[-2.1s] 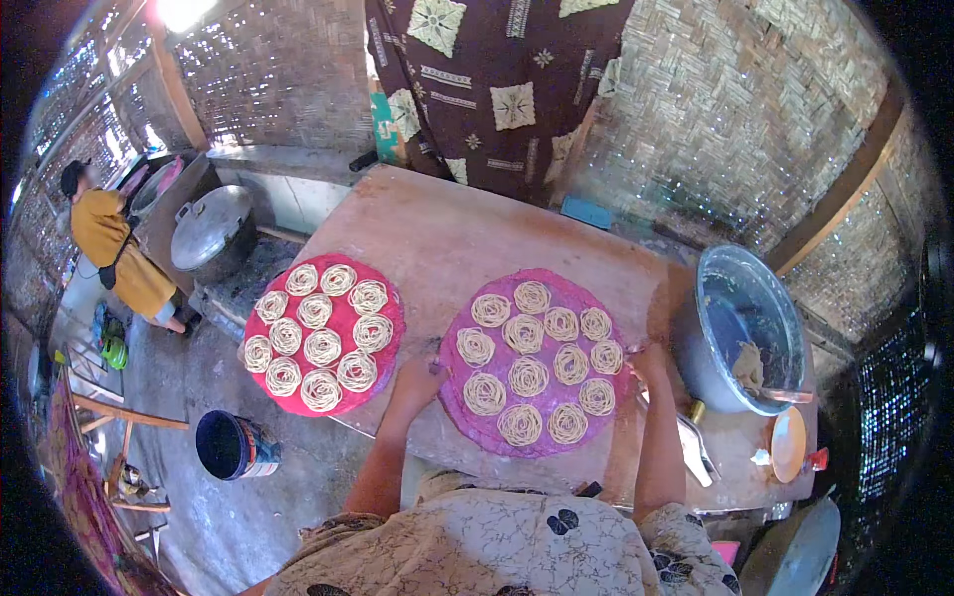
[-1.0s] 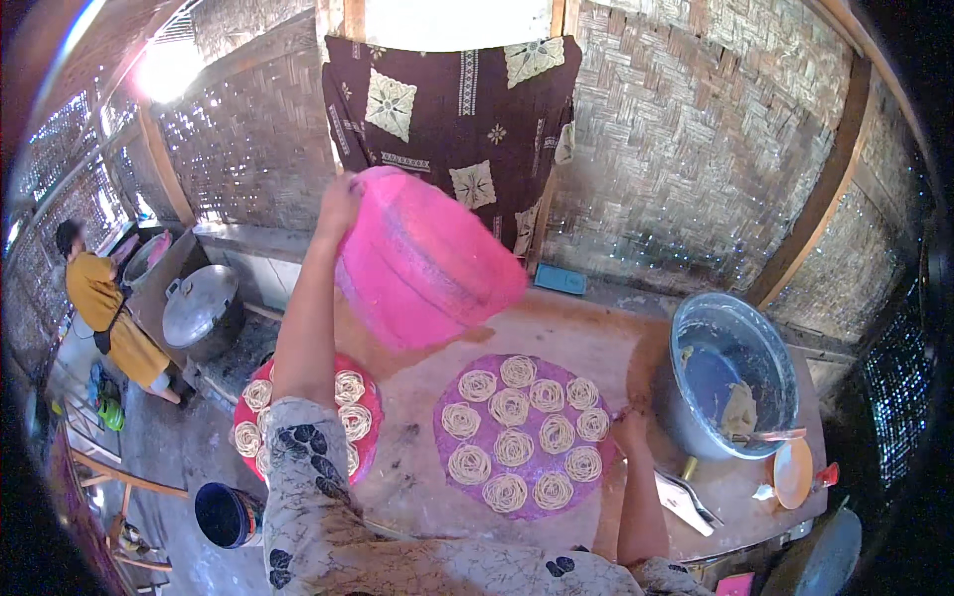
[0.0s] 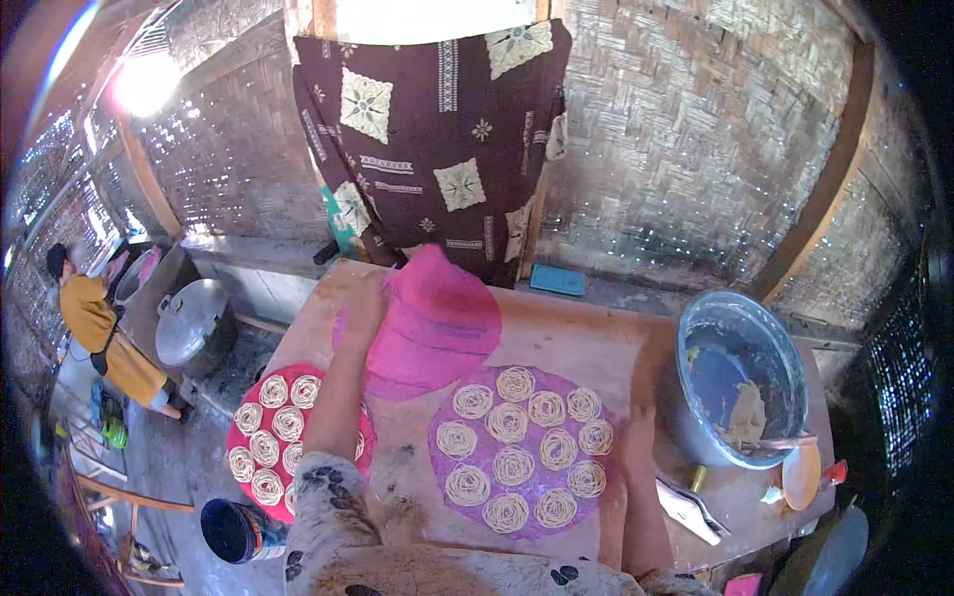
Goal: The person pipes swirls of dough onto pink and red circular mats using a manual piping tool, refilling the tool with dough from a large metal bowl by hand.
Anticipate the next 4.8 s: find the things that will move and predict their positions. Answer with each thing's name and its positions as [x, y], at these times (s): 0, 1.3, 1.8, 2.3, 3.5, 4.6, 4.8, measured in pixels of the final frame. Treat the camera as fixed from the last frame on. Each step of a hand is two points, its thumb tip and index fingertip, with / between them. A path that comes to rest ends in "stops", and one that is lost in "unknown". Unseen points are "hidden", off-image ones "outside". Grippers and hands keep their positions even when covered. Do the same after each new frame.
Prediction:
bright pink round mat with dark streaks: [435, 325] [524, 446] [524, 447] [521, 448] [534, 448] stops
plain magenta round mat: [373, 372] [406, 337] stops
brass press barrel with metal handles: [696, 492] [696, 492] [696, 492] [696, 492] [692, 489] [573, 550] [613, 552]
wooden press plunger with crossbar: [686, 513] [686, 513] [686, 513] [686, 513] [672, 500] [529, 544] outside
left hand: [389, 290]/[386, 275] [445, 418]/[444, 401] [437, 425]/[443, 414] [433, 416]/[435, 405] [461, 455]/[464, 458] [561, 562]/[571, 533] [594, 566]/[607, 541]
right hand: [613, 421]/[631, 407] [612, 439]/[618, 427] [614, 446]/[615, 430] [613, 441]/[617, 425] [681, 521]/[706, 497] [588, 501]/[591, 492] [609, 586]/[599, 549]

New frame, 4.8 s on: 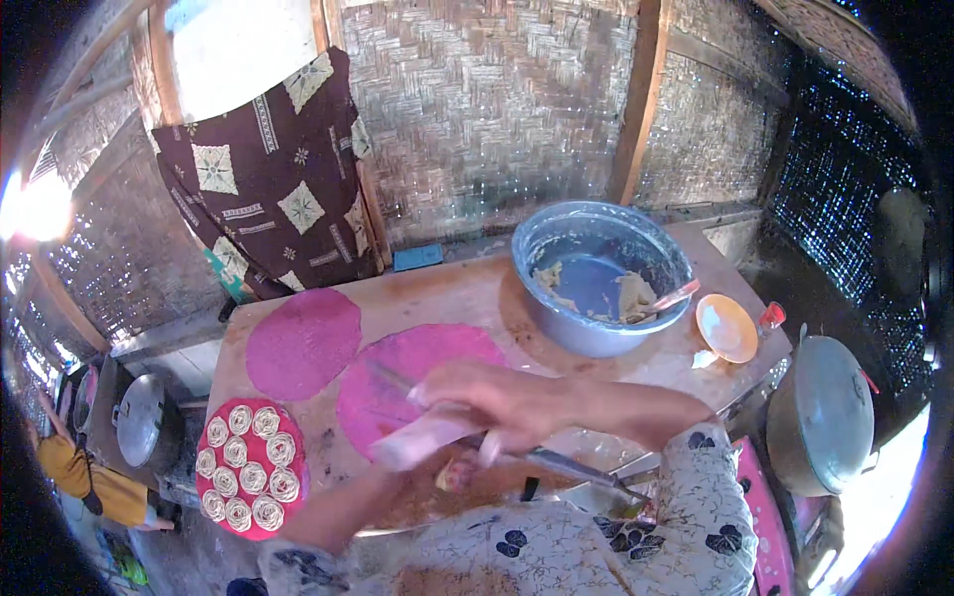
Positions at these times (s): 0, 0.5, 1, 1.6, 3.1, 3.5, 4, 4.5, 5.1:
brass press barrel with metal handles: [499, 443] [514, 291] [532, 207] [468, 204] [529, 287] [516, 267] [536, 246] [532, 245] [544, 219]
wooden press plunger with crossbar: [432, 435] [632, 272] [600, 216] [548, 282] [564, 375] [557, 369] [450, 277] [443, 291] [469, 284]
dough-covered spatula: [668, 301] [668, 301] [668, 301] [668, 301] [592, 290] [615, 293] [673, 216] [639, 232] [660, 196]
left hand: [498, 466]/[503, 440] [515, 287]/[510, 267] [566, 204]/[561, 194] [506, 196]/[509, 192] [541, 292]/[544, 299] [533, 270]/[532, 275] [557, 244]/[548, 229] [550, 254]/[536, 226] [569, 239]/[552, 207]
right hand: [456, 449]/[408, 402] [630, 168]/[634, 169] [639, 232]/[619, 239] [584, 238]/[571, 230] [607, 298]/[592, 294] [626, 301]/[606, 294] [692, 216]/[682, 222] [657, 248]/[637, 231] [677, 204]/[655, 189]

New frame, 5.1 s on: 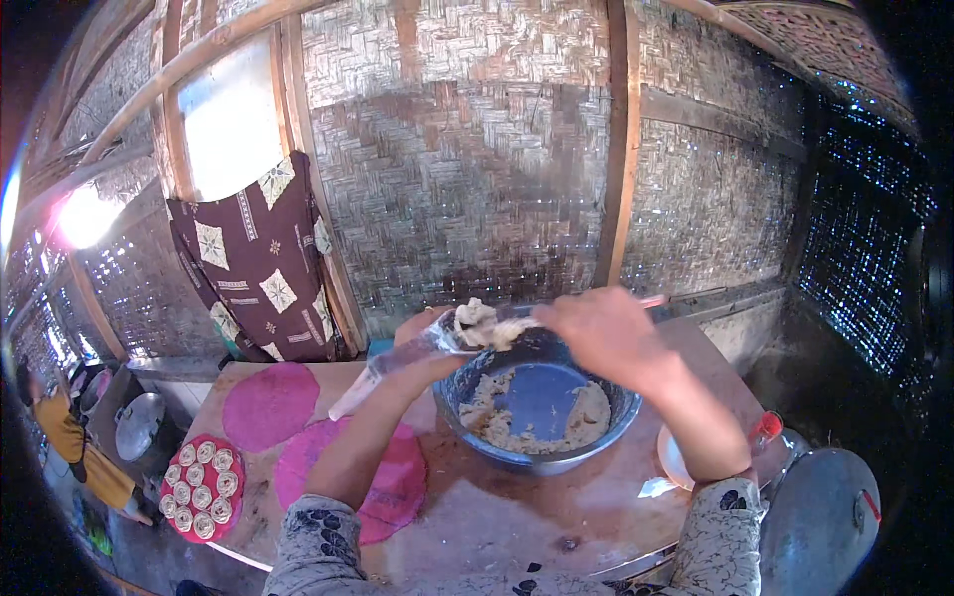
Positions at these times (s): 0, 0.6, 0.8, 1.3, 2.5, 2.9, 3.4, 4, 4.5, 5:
brass press barrel with metal handles: [455, 332] [445, 336] [470, 351] [446, 331] [429, 318] [317, 332] [293, 432] [297, 483] [213, 471] [293, 475]
wooden press plunger with crossbar: [359, 389] [350, 375] [366, 373] [356, 384] [347, 384] [376, 432] [427, 455] [249, 438] [227, 431] [299, 449]
dough-covered spatula: [529, 322] [530, 328] [514, 354] [535, 329] [499, 372] [517, 438] [571, 438] stops
left hand: [471, 356]/[462, 320] [464, 348]/[444, 323] [482, 358]/[471, 319] [466, 352]/[453, 319] [445, 333]/[434, 307] [335, 338]/[343, 329] [318, 434]/[314, 422] [323, 499]/[325, 476] [163, 379]/[207, 348] [243, 422]/[257, 412]
right hand: [575, 326]/[546, 308] [571, 340]/[550, 322] [552, 363]/[532, 347] [575, 343]/[555, 327] [532, 393]/[520, 372] [504, 431]/[510, 426] [442, 432]/[411, 427] [264, 483]/[251, 415] [275, 457]/[255, 509] [306, 455]/[335, 488]

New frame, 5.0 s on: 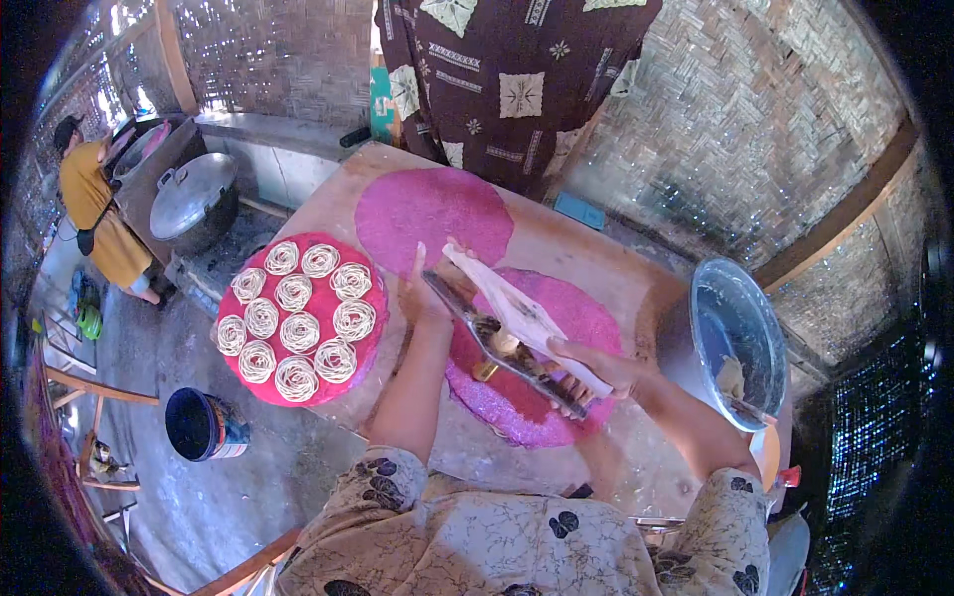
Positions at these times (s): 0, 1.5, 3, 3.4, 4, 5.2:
brass press barrel with metal handles: [495, 347] [472, 345] [474, 333] [483, 338] [518, 368] [521, 359]
wooden press plunger with crossbar: [520, 316] [494, 320] [495, 306] [510, 315] [542, 347] [540, 346]
left hand: [416, 243]/[452, 237] [373, 241]/[409, 244] [358, 239]/[382, 237] [364, 216]/[417, 218] [437, 259]/[475, 267] [444, 249]/[463, 260]
right hand: [558, 340]/[543, 377] [538, 352]/[540, 390] [505, 370]/[472, 383] [584, 333]/[540, 364] [587, 371]/[568, 414] [606, 340]/[541, 358]

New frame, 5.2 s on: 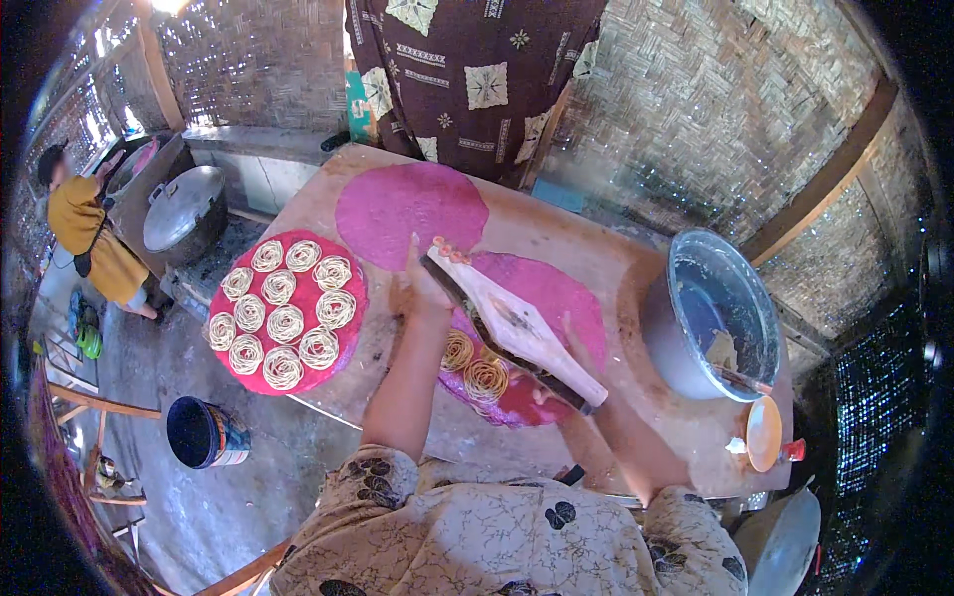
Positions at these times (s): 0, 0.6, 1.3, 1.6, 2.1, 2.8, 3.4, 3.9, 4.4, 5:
brass press barrel with metal handles: [496, 337] [521, 352] [548, 369] [551, 374] [550, 378] [542, 355] [575, 352] [588, 369] [585, 369] [593, 366]
wooden press plunger with crossbar: [514, 322] [489, 320] [565, 348] [570, 355] [570, 365] [563, 339] [599, 338] [607, 354] [603, 360] [614, 356]
left hand: [414, 234]/[432, 243] [362, 212]/[380, 230] [477, 270]/[505, 281] [473, 263]/[505, 277] [475, 270]/[505, 286] [468, 257]/[481, 272] [513, 236]/[538, 261] [521, 259]/[546, 283] [529, 263]/[548, 286] [549, 261]/[554, 280]
right hand: [577, 310]/[515, 332] [475, 388]/[457, 378] [604, 368]/[595, 410] [612, 374]/[611, 426] [611, 385]/[614, 431] [590, 352]/[539, 367] [621, 372]/[610, 390] [639, 370]/[635, 414] [636, 379]/[635, 416] [635, 365]/[599, 375]

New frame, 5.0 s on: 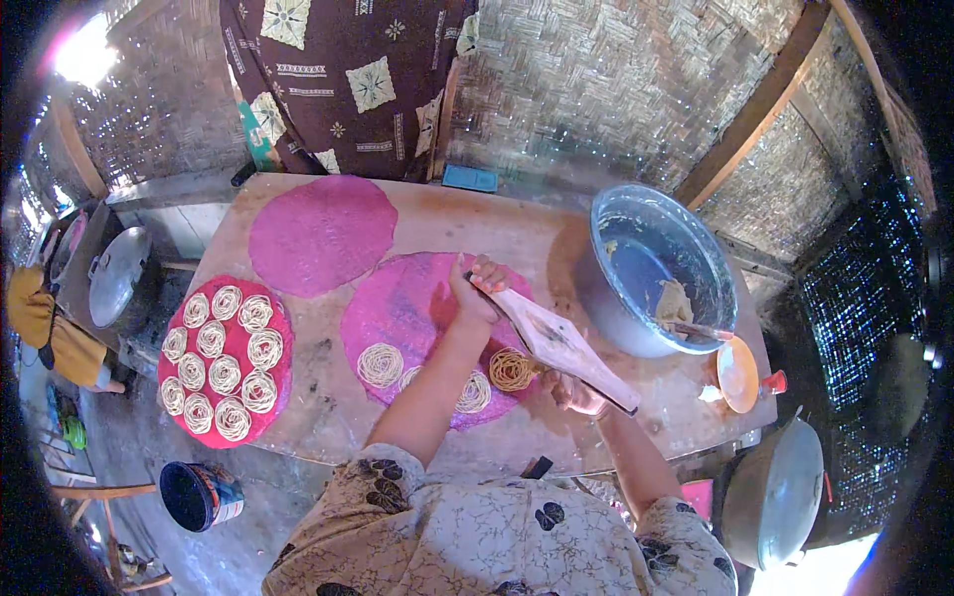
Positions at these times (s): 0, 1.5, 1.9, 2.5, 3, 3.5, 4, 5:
brass press barrel with metal handles: [531, 352] [584, 420] [562, 317] [660, 165] [603, 242] [595, 241] [601, 183] [654, 214]
wooden press plunger with crossbar: [552, 337] [628, 420] [722, 327] [710, 271] [611, 354] [600, 356] [575, 284] [572, 195]
dough-covered spatula: [701, 331] [701, 331] [701, 331] [681, 289] [664, 257] [625, 282] [706, 299] [756, 258]
left hand: [461, 252]/[471, 272] [587, 439]/[584, 446] [580, 338]/[569, 316] [662, 204]/[658, 190] [607, 250]/[604, 255] [603, 249]/[599, 254] [629, 216]/[615, 207] [653, 237]/[665, 196]
right hand: [575, 342]/[540, 360] [628, 452]/[593, 384] [767, 230]/[764, 225] [681, 316]/[684, 309] [679, 275]/[670, 268] [638, 296]/[624, 281] [718, 310]/[703, 296] [771, 281]/[764, 256]

